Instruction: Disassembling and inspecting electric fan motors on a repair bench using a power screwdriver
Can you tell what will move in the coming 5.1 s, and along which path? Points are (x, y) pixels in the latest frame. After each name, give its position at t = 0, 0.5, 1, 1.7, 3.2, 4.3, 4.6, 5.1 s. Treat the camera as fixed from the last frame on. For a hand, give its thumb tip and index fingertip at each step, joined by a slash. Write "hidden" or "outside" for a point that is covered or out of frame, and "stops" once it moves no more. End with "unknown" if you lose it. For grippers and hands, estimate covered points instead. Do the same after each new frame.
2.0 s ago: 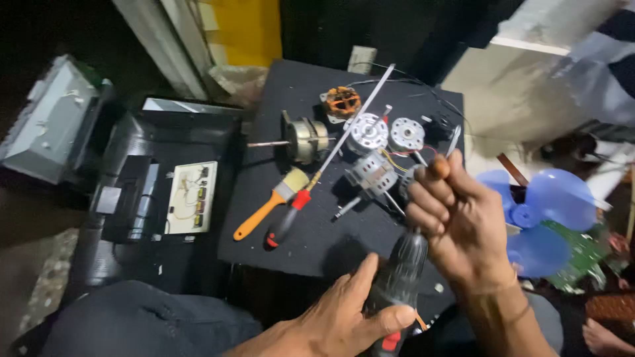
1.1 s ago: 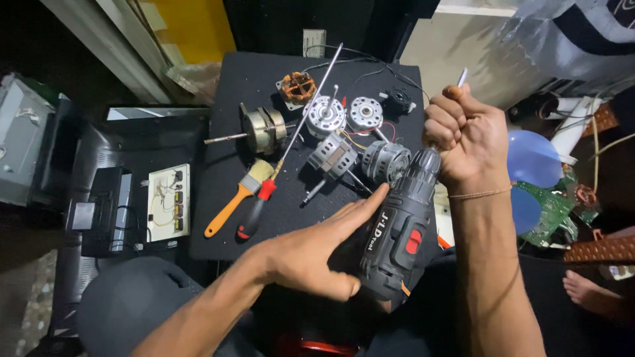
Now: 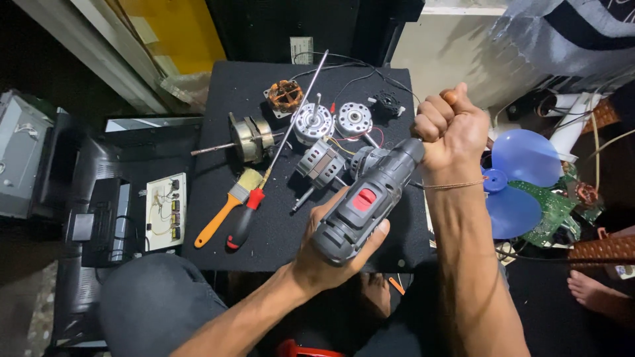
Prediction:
black cordless drill with long bit: (365, 205) (334, 192) (290, 192) (281, 191) (286, 179) (285, 185) (286, 184) (302, 199)
left hand: (385, 220)/(374, 207) (372, 214)/(376, 211) (307, 211)/(337, 190) (291, 200)/(326, 195) (291, 196)/(313, 199) (296, 207)/(312, 207) (299, 204)/(310, 205) (302, 231)/(287, 177)
right hand: (458, 83)/(456, 102) (468, 79)/(451, 77) (408, 98)/(376, 92) (371, 124)/(363, 105) (384, 120)/(385, 102) (385, 122)/(385, 101) (384, 124)/(385, 104) (393, 131)/(391, 100)

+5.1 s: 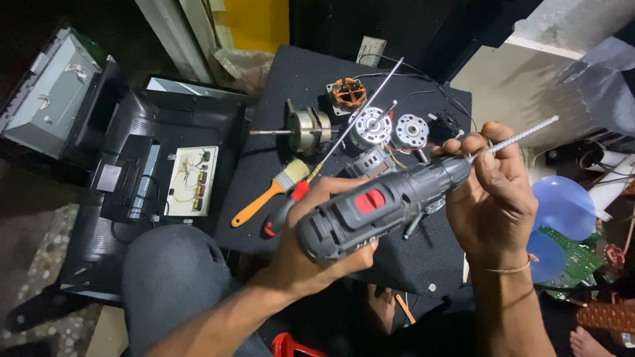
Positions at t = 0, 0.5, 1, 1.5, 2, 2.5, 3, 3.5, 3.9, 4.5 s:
black cordless drill with long bit: (372, 210) (371, 215) (375, 216) (396, 252) (401, 257) (392, 247) (357, 209) (344, 196) (350, 196) (349, 185)
left hand: (373, 245)/(366, 185) (377, 243)/(367, 187) (390, 260)/(393, 242) (396, 280)/(400, 228) (416, 276)/(416, 250) (410, 269)/(413, 257) (386, 239)/(401, 250) (366, 216)/(384, 231) (366, 220)/(387, 235) (369, 201)/(378, 205)
right hand: (484, 162)/(487, 129) (480, 160)/(479, 129) (479, 151)/(473, 134) (530, 138)/(521, 153) (559, 150)/(541, 182) (558, 147)/(537, 163) (477, 158)/(435, 134) (394, 202)/(389, 147) (400, 202)/(396, 148) (397, 191)/(397, 148)

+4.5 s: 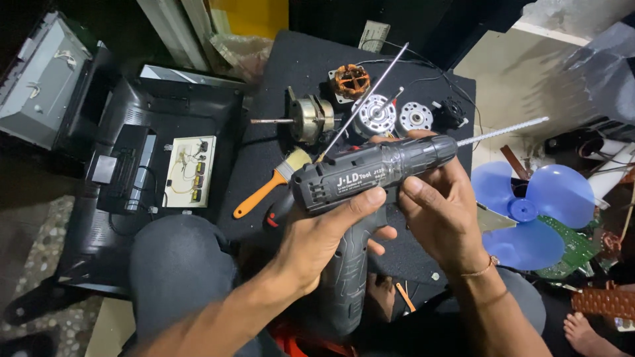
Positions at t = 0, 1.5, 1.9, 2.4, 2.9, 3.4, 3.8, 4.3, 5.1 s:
black cordless drill with long bit: (357, 177) (375, 192) (383, 195) (374, 192) (390, 202) (400, 209) (401, 207) (401, 210) (401, 223)
left hand: (380, 193)/(386, 196) (392, 219)/(402, 207) (399, 232)/(403, 221) (390, 220)/(392, 235) (412, 250)/(413, 233) (424, 248)/(421, 236) (427, 246)/(419, 249) (426, 250)/(410, 214) (439, 268)/(431, 230)
right hand: (408, 183)/(407, 138) (438, 191)/(429, 149) (450, 190)/(428, 140) (449, 181)/(426, 144) (481, 136)/(467, 157) (513, 127)/(484, 164) (500, 129)/(485, 169) (499, 131)/(490, 172) (489, 134)/(494, 180)

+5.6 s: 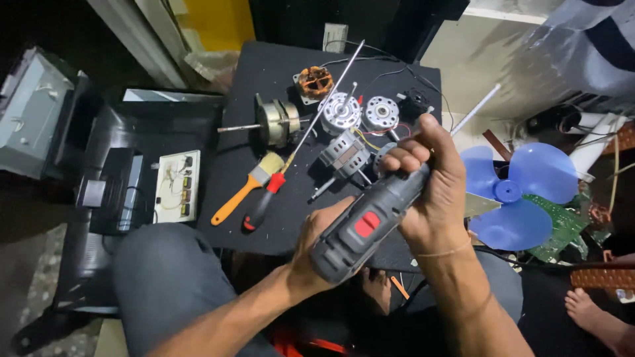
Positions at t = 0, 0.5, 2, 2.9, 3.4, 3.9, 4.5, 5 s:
black cordless drill with long bit: (367, 226) (350, 200) (348, 210) (354, 218) (345, 215) (322, 199) (293, 210) (281, 208)
left hand: (377, 239)/(358, 237) (378, 226)/(365, 245) (387, 237)/(377, 245) (398, 252)/(375, 280) (384, 247)/(398, 248) (352, 228)/(368, 225) (325, 230)/(340, 231) (310, 227)/(311, 217)
right hand: (425, 119)/(427, 133) (420, 116)/(423, 133) (431, 115)/(424, 157) (444, 129)/(459, 174) (460, 120)/(444, 154) (420, 121)/(391, 135) (393, 133)/(377, 130) (422, 113)/(401, 109)

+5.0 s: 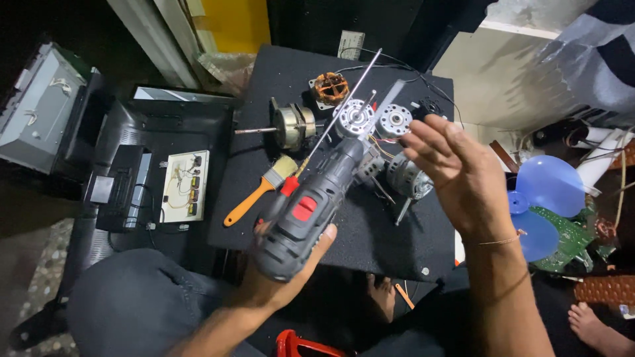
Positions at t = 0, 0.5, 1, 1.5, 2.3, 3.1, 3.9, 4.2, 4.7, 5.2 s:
black cordless drill with long bit: (306, 211) (336, 206) (303, 176) (296, 174) (297, 175) (293, 177) (305, 191) (305, 185) (310, 173) (308, 168)
gray fan motor with side rod: (409, 177) (409, 177) (409, 177) (409, 177) (409, 177) (409, 177) (409, 177) (409, 177) (409, 177) (433, 171)
left hand: (334, 232)/(334, 222) (308, 199)/(317, 184) (337, 196)/(316, 177) (326, 184)/(327, 203) (323, 189)/(324, 187) (325, 188)/(324, 180) (339, 206)/(334, 196) (333, 197)/(332, 211) (348, 197)/(328, 212) (334, 218)/(304, 229)
right hand: (451, 125)/(427, 120) (411, 132)/(408, 127) (383, 153)/(383, 147) (473, 106)/(406, 101) (546, 103)/(438, 87) (340, 175)/(360, 132) (353, 172)/(371, 134) (353, 170)/(373, 132) (440, 133)/(440, 125) (415, 151)/(431, 159)

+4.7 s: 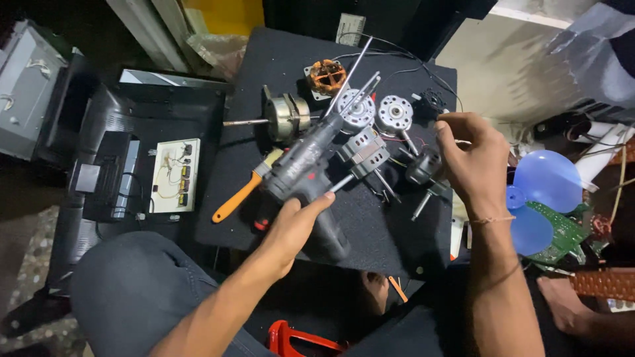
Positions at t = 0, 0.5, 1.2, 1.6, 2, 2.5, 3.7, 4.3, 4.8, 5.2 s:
gray fan motor with side rod: (428, 169) (435, 168) (439, 177) (459, 167) (467, 174) (479, 182) (418, 183) (367, 183) (379, 190) (378, 197)
left hand: (341, 193)/(320, 206) (326, 214)/(294, 225) (349, 201)/(337, 208) (364, 204)/(354, 210) (376, 212)/(368, 219) (396, 230)/(390, 203) (373, 218)/(355, 163) (352, 183)/(352, 180) (368, 185)/(357, 190) (378, 199)/(364, 194)
right hand: (439, 126)/(440, 117) (412, 144)/(428, 152) (418, 177)/(412, 138) (449, 143)/(424, 121) (449, 138)/(411, 125) (447, 126)/(388, 129) (429, 182)/(402, 142) (414, 174)/(396, 154) (395, 197)/(389, 185) (390, 203)/(386, 196)

